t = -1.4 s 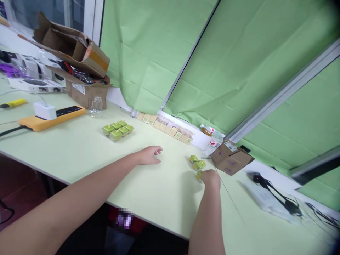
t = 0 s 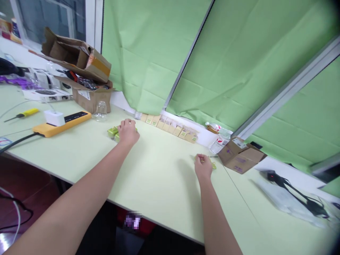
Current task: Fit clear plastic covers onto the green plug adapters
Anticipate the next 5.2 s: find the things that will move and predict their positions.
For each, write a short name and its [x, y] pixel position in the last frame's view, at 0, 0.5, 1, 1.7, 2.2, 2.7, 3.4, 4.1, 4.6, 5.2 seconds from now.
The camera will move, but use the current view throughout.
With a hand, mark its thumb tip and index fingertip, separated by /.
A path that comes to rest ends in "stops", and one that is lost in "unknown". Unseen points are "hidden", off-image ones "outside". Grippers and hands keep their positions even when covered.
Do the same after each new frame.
green plug adapter: [133, 131] [134, 131] [147, 142] [168, 157] [168, 157] [169, 160] [172, 159] [178, 156] [177, 154] [175, 159]
green plug adapter: hidden hidden hidden hidden hidden [162, 150] [164, 153] [166, 156] [159, 146] [159, 146]
left hand: [136, 131]/[137, 124] [133, 132]/[134, 127] [140, 137]/[141, 134] [137, 126]/[134, 124] [146, 135]/[143, 139] [164, 154]/[165, 152] [169, 158]/[173, 148] [167, 160]/[170, 154] [169, 157]/[180, 150] [171, 162]/[181, 158]
right hand: [198, 157]/[198, 156] [195, 157]/[194, 156] [191, 157]/[191, 156] [169, 162]/[170, 155] [168, 162]/[170, 154] [172, 156]/[170, 156] [174, 156]/[173, 156] [183, 151]/[181, 154] [176, 156]/[175, 151] [174, 157]/[171, 154]

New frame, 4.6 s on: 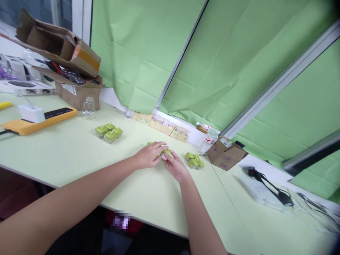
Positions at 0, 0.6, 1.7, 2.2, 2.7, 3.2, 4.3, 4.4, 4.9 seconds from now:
green plug adapter: [166, 153] [164, 158] [159, 155] [158, 147] [162, 152] [164, 153] stops
left hand: [159, 156]/[169, 149] [161, 160]/[171, 156] [159, 160]/[164, 152] [158, 152]/[163, 141] [160, 156]/[169, 147] [158, 153]/[163, 154] stops
right hand: [165, 154]/[165, 150] [163, 156]/[161, 153] [168, 157]/[163, 151] [168, 160]/[168, 154] [166, 153]/[164, 153] [165, 153]/[164, 153] [163, 156]/[164, 157] stops

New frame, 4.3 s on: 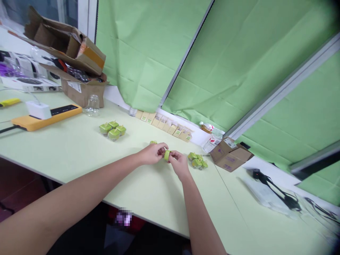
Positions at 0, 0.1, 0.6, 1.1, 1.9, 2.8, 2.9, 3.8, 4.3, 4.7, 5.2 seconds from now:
green plug adapter: [167, 155] [167, 155] [167, 154] [164, 154] [163, 156] [163, 155] [162, 154] [161, 154] [162, 154] [163, 152] [159, 146]
left hand: [164, 156]/[169, 151] [164, 156]/[168, 151] [166, 155]/[167, 151] [165, 160]/[172, 154] [163, 160]/[171, 156] [163, 160]/[170, 155] [163, 160]/[169, 155] [161, 159]/[168, 153] [162, 159]/[167, 156] [163, 157]/[168, 151] [158, 153]/[163, 144]

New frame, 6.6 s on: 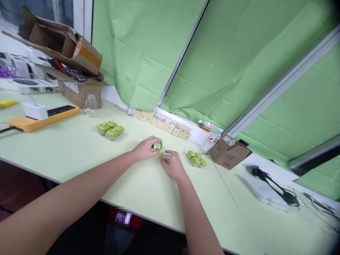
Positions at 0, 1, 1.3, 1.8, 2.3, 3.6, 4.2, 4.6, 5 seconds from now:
green plug adapter: [158, 145] [158, 146] [159, 148] [160, 153] [164, 149] [164, 149] [163, 147] [164, 146] [165, 146]
left hand: [158, 151]/[163, 142] [159, 151]/[163, 141] [158, 153]/[164, 143] [161, 156]/[167, 148] [160, 153]/[166, 146] [162, 147]/[162, 147] [162, 146]/[162, 147] [165, 145]/[162, 146] [166, 144]/[166, 145]
right hand: [164, 160]/[160, 158] [171, 149]/[170, 148] [169, 150]/[168, 148] [164, 153]/[161, 153] [167, 152]/[164, 150] [166, 151]/[165, 147] [164, 150]/[165, 145] [166, 149]/[166, 143] [167, 149]/[166, 143]

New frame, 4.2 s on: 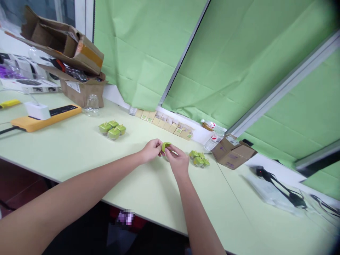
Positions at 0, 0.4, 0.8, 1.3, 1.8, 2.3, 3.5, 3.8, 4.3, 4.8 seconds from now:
green plug adapter: [166, 147] [166, 146] [168, 146] [161, 140] [164, 143] [160, 140] stops
small white plastic insert: hidden hidden hidden [170, 157] [174, 147] [165, 142] stops
left hand: [165, 146]/[164, 147] [168, 145]/[165, 146] [169, 144]/[169, 145] [161, 138]/[159, 140] [164, 139]/[162, 142] [159, 135]/[159, 138] [162, 138]/[160, 140] [163, 137]/[161, 140] [163, 138]/[161, 141] [164, 135]/[164, 138]
right hand: [167, 150]/[168, 145] [169, 150]/[169, 142] [170, 149]/[168, 143] [169, 158]/[170, 153] [175, 146]/[176, 144] [164, 140]/[168, 138] [164, 144]/[167, 139] [163, 147]/[168, 136] [164, 147]/[164, 140] [164, 147]/[167, 140]

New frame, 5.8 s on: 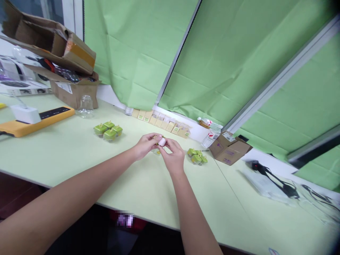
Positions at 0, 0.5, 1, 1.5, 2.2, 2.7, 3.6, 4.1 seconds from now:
green plug adapter: [160, 142] [159, 141] [158, 148] [168, 146] [159, 148] [157, 150] [204, 165] [204, 166]
green plug adapter: hidden hidden hidden [152, 141] [151, 143] [148, 139] [149, 140] [156, 149]
small white plastic insert: [162, 142] [161, 140] [162, 146] [165, 150] hidden hidden hidden hidden
clear plastic cover: [157, 152] [157, 152] [157, 152] [157, 152] [158, 152] [156, 153] [203, 168] [203, 169]
left hand: [162, 137]/[163, 138] [161, 135]/[162, 136] [166, 155]/[164, 145] [159, 145]/[158, 137] [155, 146]/[155, 140] [150, 142]/[151, 138] [150, 144]/[151, 139] [157, 157]/[159, 144]
right hand: [161, 146]/[162, 140] [160, 146]/[164, 137] [162, 144]/[160, 145] [170, 141]/[168, 141] [163, 142]/[161, 141] [160, 144]/[158, 144] [206, 157]/[208, 157] [157, 147]/[157, 148]

